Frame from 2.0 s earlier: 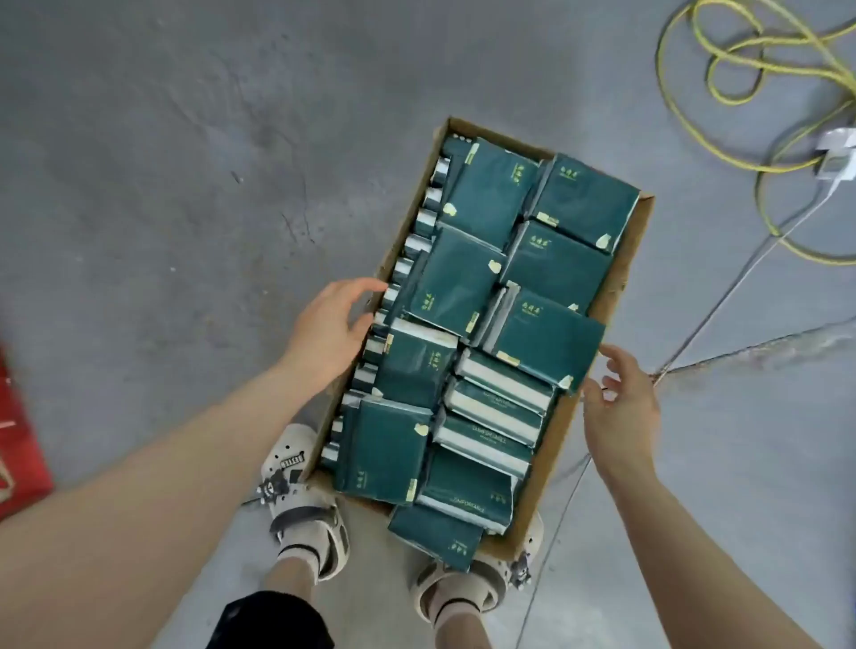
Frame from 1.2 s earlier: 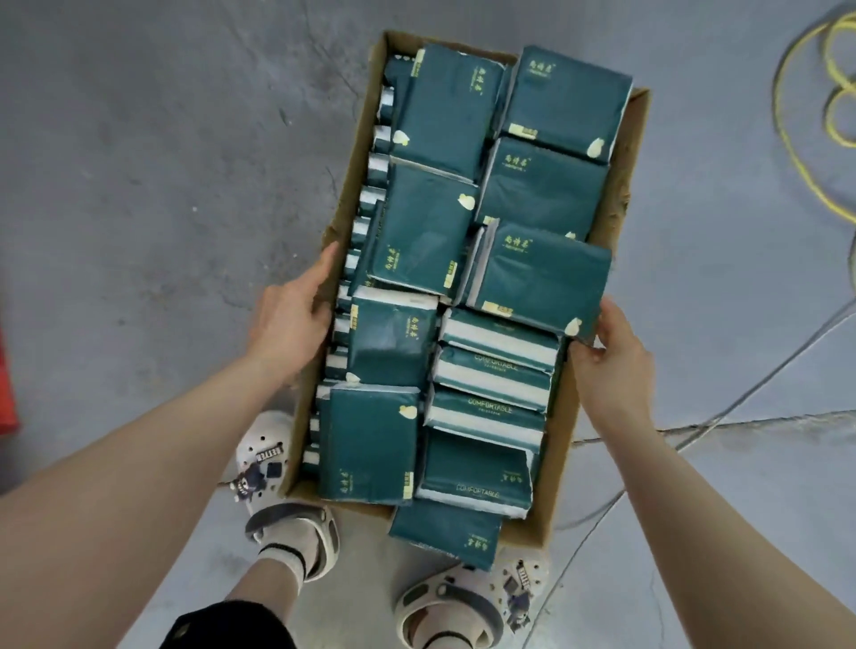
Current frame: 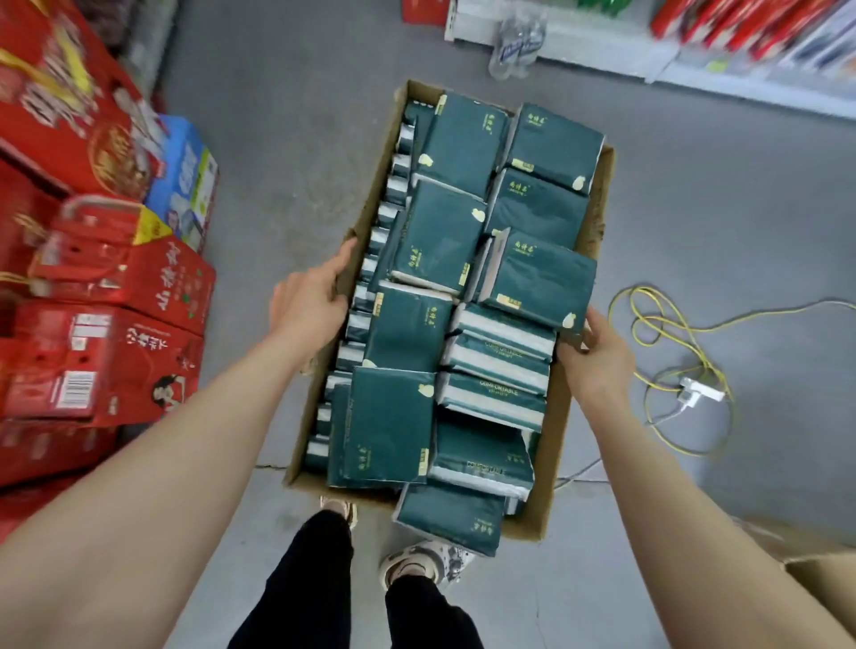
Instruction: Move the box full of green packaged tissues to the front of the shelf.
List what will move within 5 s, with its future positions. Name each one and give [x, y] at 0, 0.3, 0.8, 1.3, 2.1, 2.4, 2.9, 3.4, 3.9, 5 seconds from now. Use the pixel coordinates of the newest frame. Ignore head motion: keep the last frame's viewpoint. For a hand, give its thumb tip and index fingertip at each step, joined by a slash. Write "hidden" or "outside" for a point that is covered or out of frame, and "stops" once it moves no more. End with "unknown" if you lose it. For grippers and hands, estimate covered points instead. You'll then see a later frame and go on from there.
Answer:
cardboard box of green tissue packs: [452, 318] [483, 279] [644, 211] [845, 115] outside outside outside outside outside outside
green tissue pack: [440, 237] [476, 162] [682, 66] outside outside outside outside outside outside outside
green tissue pack: [408, 329] [425, 274] [619, 161] outside outside outside outside outside outside outside
green tissue pack: [464, 143] [519, 39] outside outside outside outside outside outside outside outside
green tissue pack: [539, 281] [605, 225] [816, 148] outside outside outside outside outside outside outside
left hand: [335, 296]/[352, 231] [338, 229]/[369, 148] [524, 107]/[579, 33] [759, 3]/outside outside outside outside outside outside outside
right hand: [566, 349]/[573, 303] [623, 325]/[650, 260] [811, 282]/[852, 215] outside outside outside outside outside outside outside

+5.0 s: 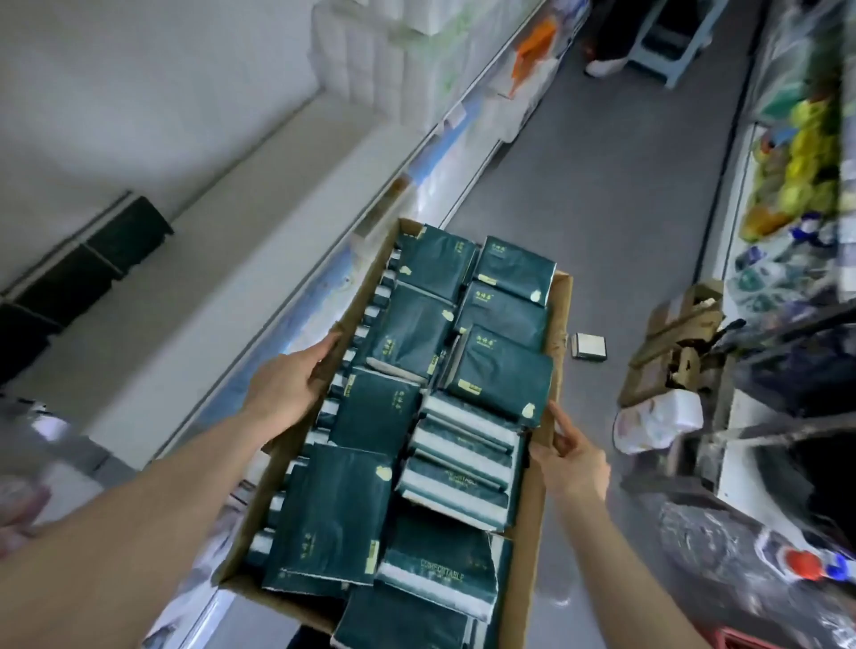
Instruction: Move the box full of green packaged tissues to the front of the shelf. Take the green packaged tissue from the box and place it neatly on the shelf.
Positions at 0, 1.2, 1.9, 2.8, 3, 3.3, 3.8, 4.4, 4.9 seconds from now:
cardboard box of green tissue packs: [408, 428] [388, 357] stops
green tissue pack: [411, 332] [380, 291] stops
green tissue pack: [374, 412] [351, 335] stops
green tissue pack: [436, 262] [410, 249] [409, 260] stops
green tissue pack: [499, 375] [431, 330] [430, 323] stops
left hand: [314, 372]/[338, 325] [318, 321]/[341, 289] [359, 311]/[362, 286] [354, 287]/[354, 271] [363, 288]/[358, 273] [363, 293]/[355, 284] [390, 307]/[364, 287] [390, 305]/[360, 289] [365, 282]/[361, 271]
right hand: [538, 448]/[548, 400] [445, 374]/[462, 344] [459, 302]/[447, 281] [382, 256]/[369, 250] [379, 255]/[368, 252] [373, 266]/[362, 264] [406, 271]/[394, 269] [400, 283]/[370, 264] [386, 271]/[369, 255]

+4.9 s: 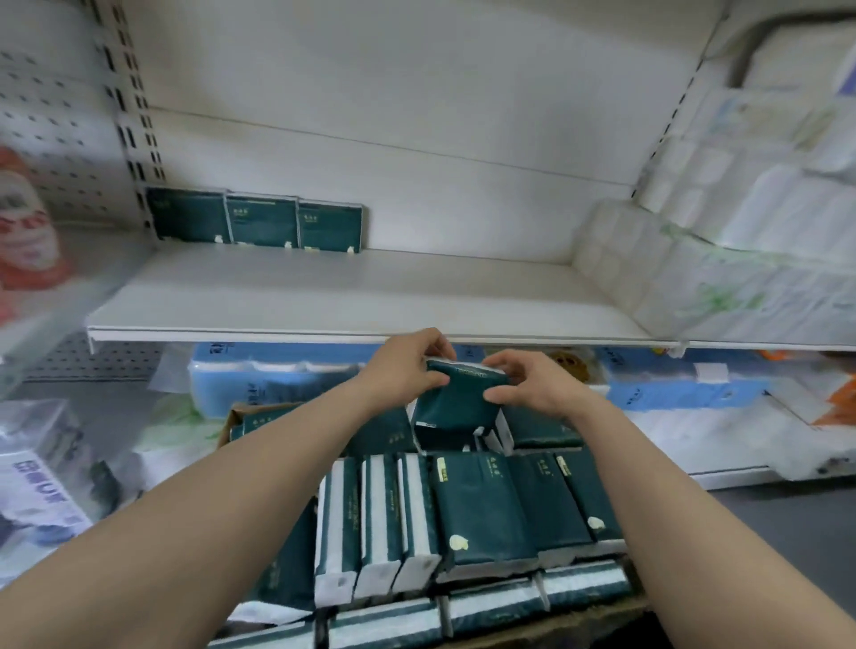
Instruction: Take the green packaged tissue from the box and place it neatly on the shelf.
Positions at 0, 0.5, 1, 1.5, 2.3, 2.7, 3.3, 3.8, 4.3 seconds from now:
green tissue pack: [457, 396] [406, 266] [396, 241] [395, 236] stops
green tissue pack: [381, 434] [381, 434] [381, 434] [381, 434] [381, 434] [381, 434] [383, 433] [406, 387] [422, 319]
left hand: [446, 377]/[451, 358] [371, 270]/[368, 255] [368, 257]/[370, 237] [366, 261]/[367, 241] [383, 275]/[389, 249] [399, 333]/[409, 311] [382, 421]/[392, 395] [395, 376]/[407, 337] [407, 313]/[395, 288]
right hand: [482, 397]/[479, 367] [432, 270]/[432, 252] [418, 238]/[426, 216] [411, 251]/[423, 235] [432, 261]/[431, 242] [435, 333]/[429, 315] [392, 424]/[414, 410] [431, 381]/[430, 357] [444, 330]/[457, 327]

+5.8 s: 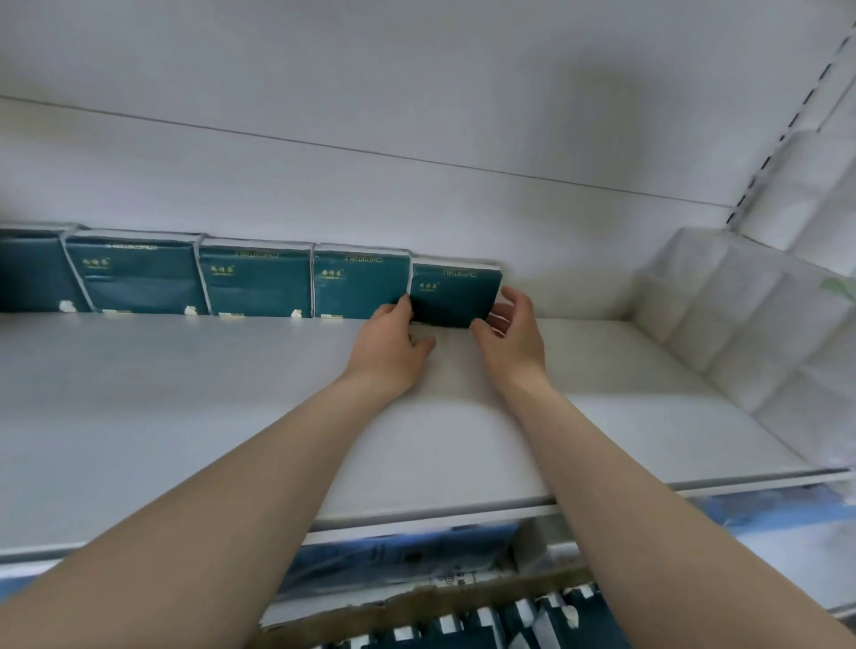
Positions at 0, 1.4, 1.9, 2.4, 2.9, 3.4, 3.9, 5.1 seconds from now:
green tissue pack: outside outside outside outside [597, 602] [571, 380] [558, 328] [536, 293]
left hand: [429, 338]/[413, 308] [575, 609]/[590, 573] outside/[544, 588] [587, 607]/[555, 491] [573, 498]/[586, 415] [522, 408]/[489, 375] [495, 337]/[499, 317] [506, 337]/[498, 298]
right hand: [479, 322]/[499, 292] [651, 595]/[624, 545] [661, 642]/[663, 584] [656, 621]/[656, 608] [615, 503]/[594, 446] [625, 386]/[623, 368] [594, 343]/[601, 333] [564, 333]/[553, 305]

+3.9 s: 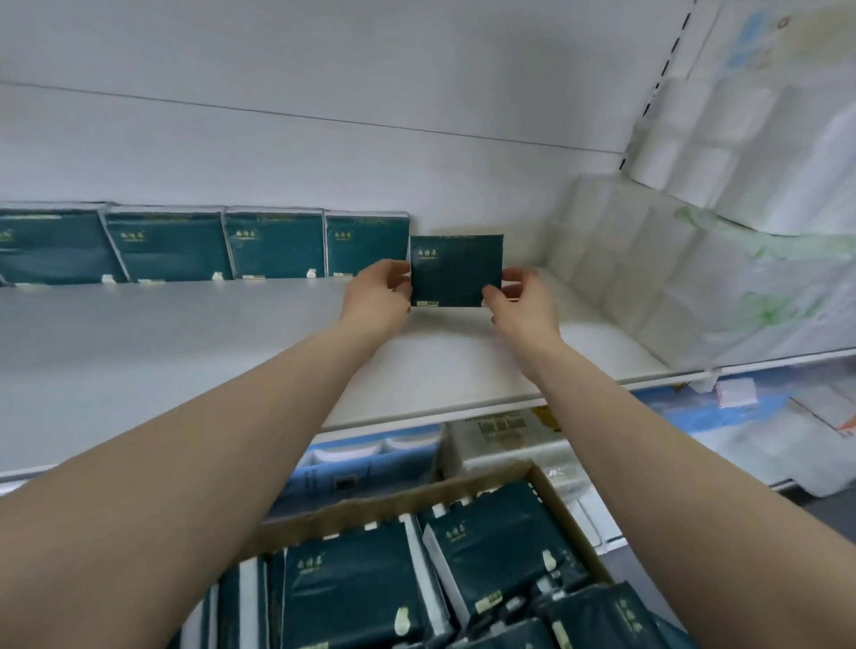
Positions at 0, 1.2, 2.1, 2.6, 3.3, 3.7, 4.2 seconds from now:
green tissue pack: [456, 270] [445, 244] stops
green tissue pack: [502, 549] [502, 549] [502, 549] [492, 536] [513, 513] [547, 411] [530, 301]
left hand: [402, 284]/[408, 267] [420, 286]/[413, 251] [466, 432]/[494, 412] [448, 552]/[438, 506] [468, 525]/[470, 474] [503, 396]/[479, 332] [494, 321]/[494, 260]
right hand: [491, 283]/[499, 274] [475, 279]/[467, 256] [543, 430]/[526, 390] [549, 525]/[534, 491] [553, 490]/[554, 470] [596, 397]/[598, 385] [574, 301]/[578, 280]

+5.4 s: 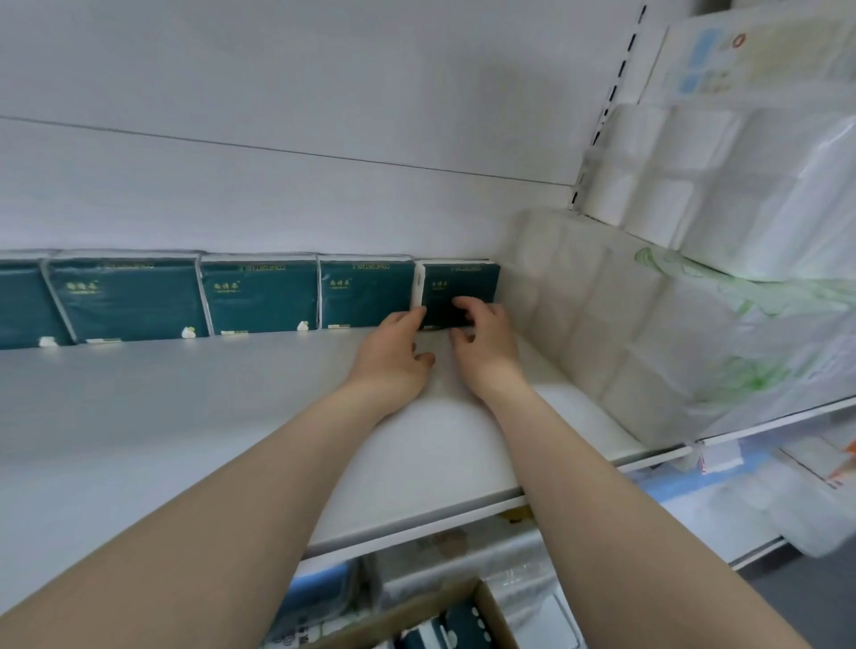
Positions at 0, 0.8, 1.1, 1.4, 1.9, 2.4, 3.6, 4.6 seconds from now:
left hand: [431, 351]/[422, 300] [432, 353]/[414, 294] [386, 440]/[389, 341] outside unknown
right hand: [457, 330]/[455, 300] [462, 358]/[461, 316] [453, 462]/[454, 403] outside/[353, 640] outside outside outside outside

